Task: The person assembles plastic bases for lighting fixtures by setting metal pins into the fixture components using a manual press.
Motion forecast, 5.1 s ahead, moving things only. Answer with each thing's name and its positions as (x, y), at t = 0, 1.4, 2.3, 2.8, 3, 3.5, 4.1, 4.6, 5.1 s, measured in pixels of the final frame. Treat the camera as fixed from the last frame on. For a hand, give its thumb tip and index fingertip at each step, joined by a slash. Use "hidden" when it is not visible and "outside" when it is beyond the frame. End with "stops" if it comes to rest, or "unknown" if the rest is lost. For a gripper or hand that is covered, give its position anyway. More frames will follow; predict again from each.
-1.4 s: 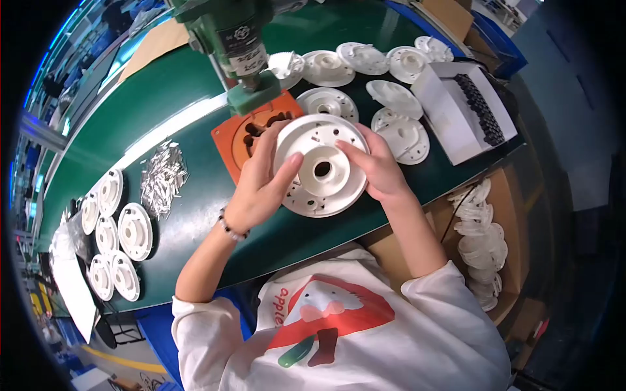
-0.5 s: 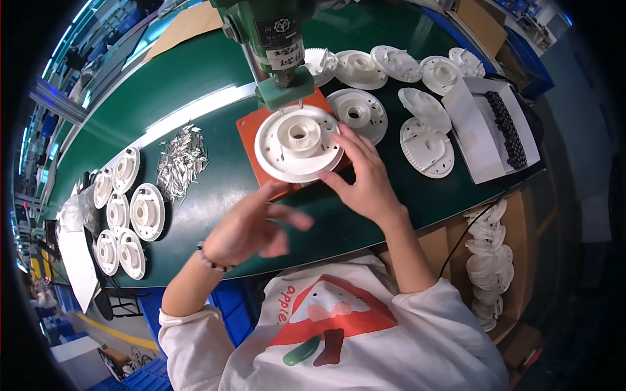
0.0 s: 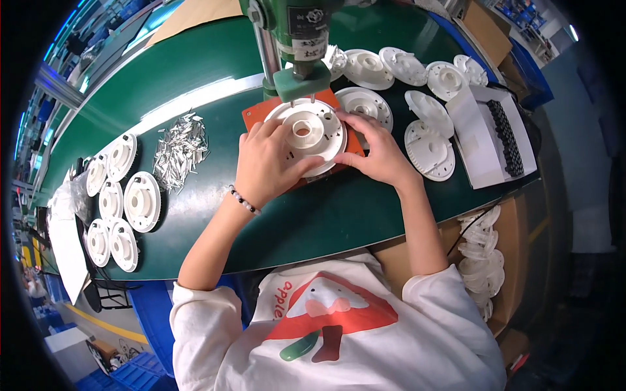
small metal pin: hidden hidden (184, 191) (292, 241) (297, 239) (333, 232) (349, 236) (329, 132) (292, 112)
left hand: (318, 162)/(301, 125) (264, 160)/(243, 128) (181, 194)/(174, 191) (285, 240)/(285, 242) (292, 241)/(293, 241) (198, 171)/(187, 176) (204, 189)/(197, 185) (202, 189)/(201, 186) (196, 188)/(198, 181)
right hand: (335, 159)/(339, 114) (345, 158)/(349, 134) (394, 220)/(408, 188) (292, 252)/(290, 226) (295, 247)/(293, 231) (335, 230)/(337, 227) (352, 234)/(355, 233) (331, 137)/(331, 129) (303, 117)/(300, 113)

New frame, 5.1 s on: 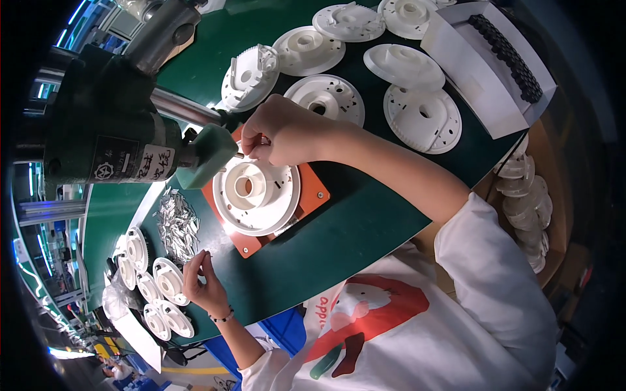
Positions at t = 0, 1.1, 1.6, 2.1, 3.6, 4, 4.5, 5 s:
white round plastic base: (254, 190) (254, 190) (254, 190) (254, 190) (263, 186) (259, 182) (269, 179) (256, 186)
press lever with red knob: hidden hidden hidden hidden outside (319, 77) hidden outside
small metal pin: (209, 254) hidden (202, 189) hidden hidden hidden hidden hidden
left hand: (205, 258)/(202, 252) (186, 253)/(181, 250) (199, 197)/(195, 193) (228, 187)/(224, 178) (270, 203)/(202, 157) (268, 196)/(200, 147) (277, 194)/(205, 134) (264, 201)/(197, 157)
right hand: (255, 154)/(251, 151) (241, 169)/(229, 155) (286, 197)/(270, 172) (295, 201)/(283, 181) unknown

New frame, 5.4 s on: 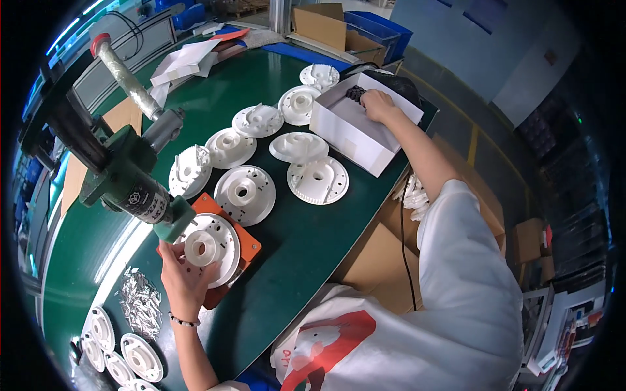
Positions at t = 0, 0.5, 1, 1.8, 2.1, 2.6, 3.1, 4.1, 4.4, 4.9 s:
white round plastic base: (206, 249) (213, 247) (217, 246) (212, 243) (219, 244) (194, 377) (176, 390) stops
white round plastic base: (245, 195) (245, 195) (245, 195) (245, 195) (245, 195) (245, 195) (245, 195) (272, 208) (222, 248) (209, 245)
small black plastic insert: (360, 99) (308, 143) (229, 221) (235, 208) (221, 219) (189, 315) (178, 383) stops
left hand: (213, 266)/(172, 235) (217, 264)/(174, 228) (221, 261)/(172, 222) (225, 247)/(175, 222) (226, 249)/(167, 222) (201, 383)/(160, 380) (174, 387)/(150, 369) (225, 322)/(219, 302) (232, 278)/(201, 264) (222, 256)/(186, 230)
right hand: (369, 108)/(366, 105) (357, 91)/(354, 84) (228, 227)/(220, 218) (236, 219)/(228, 208) (270, 216)/(262, 195) (304, 267)/(292, 256) (269, 231)/(253, 214) (268, 217)/(268, 204) (213, 256)/(212, 241) (234, 233)/(223, 217)

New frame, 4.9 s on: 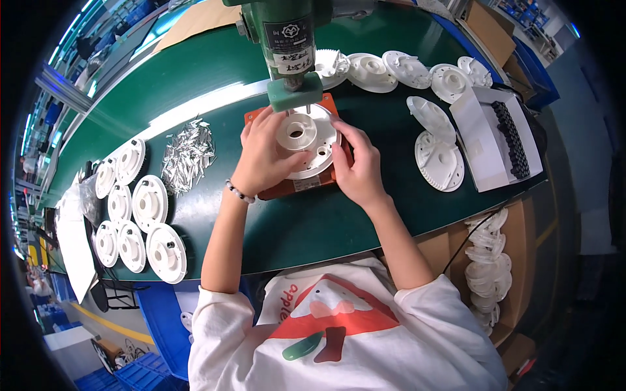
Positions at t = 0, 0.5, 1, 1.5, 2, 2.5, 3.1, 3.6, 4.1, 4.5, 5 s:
small metal pin: hidden hidden hidden hidden hidden hidden hidden hidden hidden (303, 202) (332, 223)
left hand: (308, 157)/(289, 112) (313, 142)/(273, 113) (319, 156)/(293, 113) (320, 156)/(295, 113) (321, 155)/(285, 117) (308, 157)/(289, 117) (310, 157)/(287, 120) (239, 144)/(226, 139) (206, 174)/(200, 171) (300, 215)/(297, 203) (273, 186)/(262, 173)
right hand: (336, 144)/(337, 122) (350, 137)/(348, 119) (345, 151)/(341, 127) (346, 142)/(339, 119) (343, 151)/(338, 124) (356, 144)/(350, 128) (351, 149)/(337, 136) (360, 147)/(354, 128) (365, 145)/(356, 133) (302, 210)/(302, 197) (326, 197)/(328, 199)

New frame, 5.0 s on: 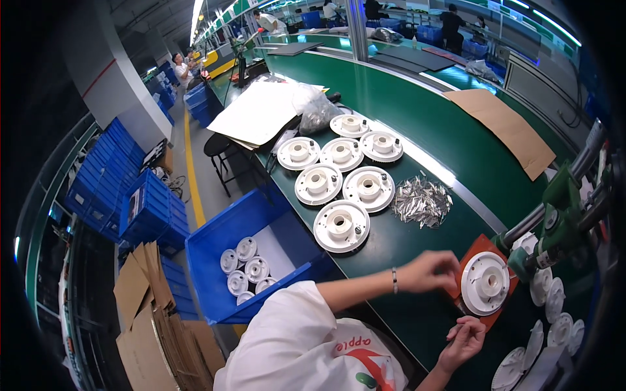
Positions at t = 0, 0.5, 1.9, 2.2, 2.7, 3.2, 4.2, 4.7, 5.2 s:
small metal pin: (450, 338) (462, 312) (509, 306) (503, 269) (499, 265) (499, 264) hidden hidden hidden
small metal pin: hidden hidden (438, 249) (422, 270) (418, 256) (421, 252) (484, 258) stops
left hand: (452, 285)/(455, 272) (397, 211)/(402, 207) (433, 246)/(439, 246) (421, 262)/(422, 261) (411, 248)/(413, 247) (414, 247)/(416, 246) (481, 259)/(487, 257) stops
right hand: (467, 323)/(463, 325) (455, 319)/(461, 313) (508, 310)/(510, 309) (503, 275)/(506, 271) (499, 274)/(500, 270) (497, 275)/(497, 272) (484, 299)/(496, 287) stops

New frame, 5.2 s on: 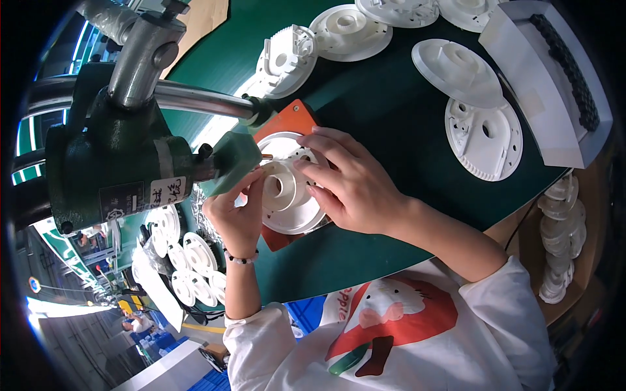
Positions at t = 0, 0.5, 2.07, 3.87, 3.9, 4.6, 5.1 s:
white round plastic base: (287, 185) (285, 181) (285, 186) (294, 180) (293, 177) (225, 270) (236, 272)
press lever with red knob: (106, 18) (106, 18) (91, 31) hidden hidden hidden hidden
left hand: (259, 177)/(256, 172) (293, 207)/(228, 168) (309, 192)/(224, 144) (313, 191)/(228, 139) (312, 189)/(228, 137) (227, 273)/(207, 264) outside
right hand: (316, 185)/(301, 166) (335, 114)/(323, 94) unknown

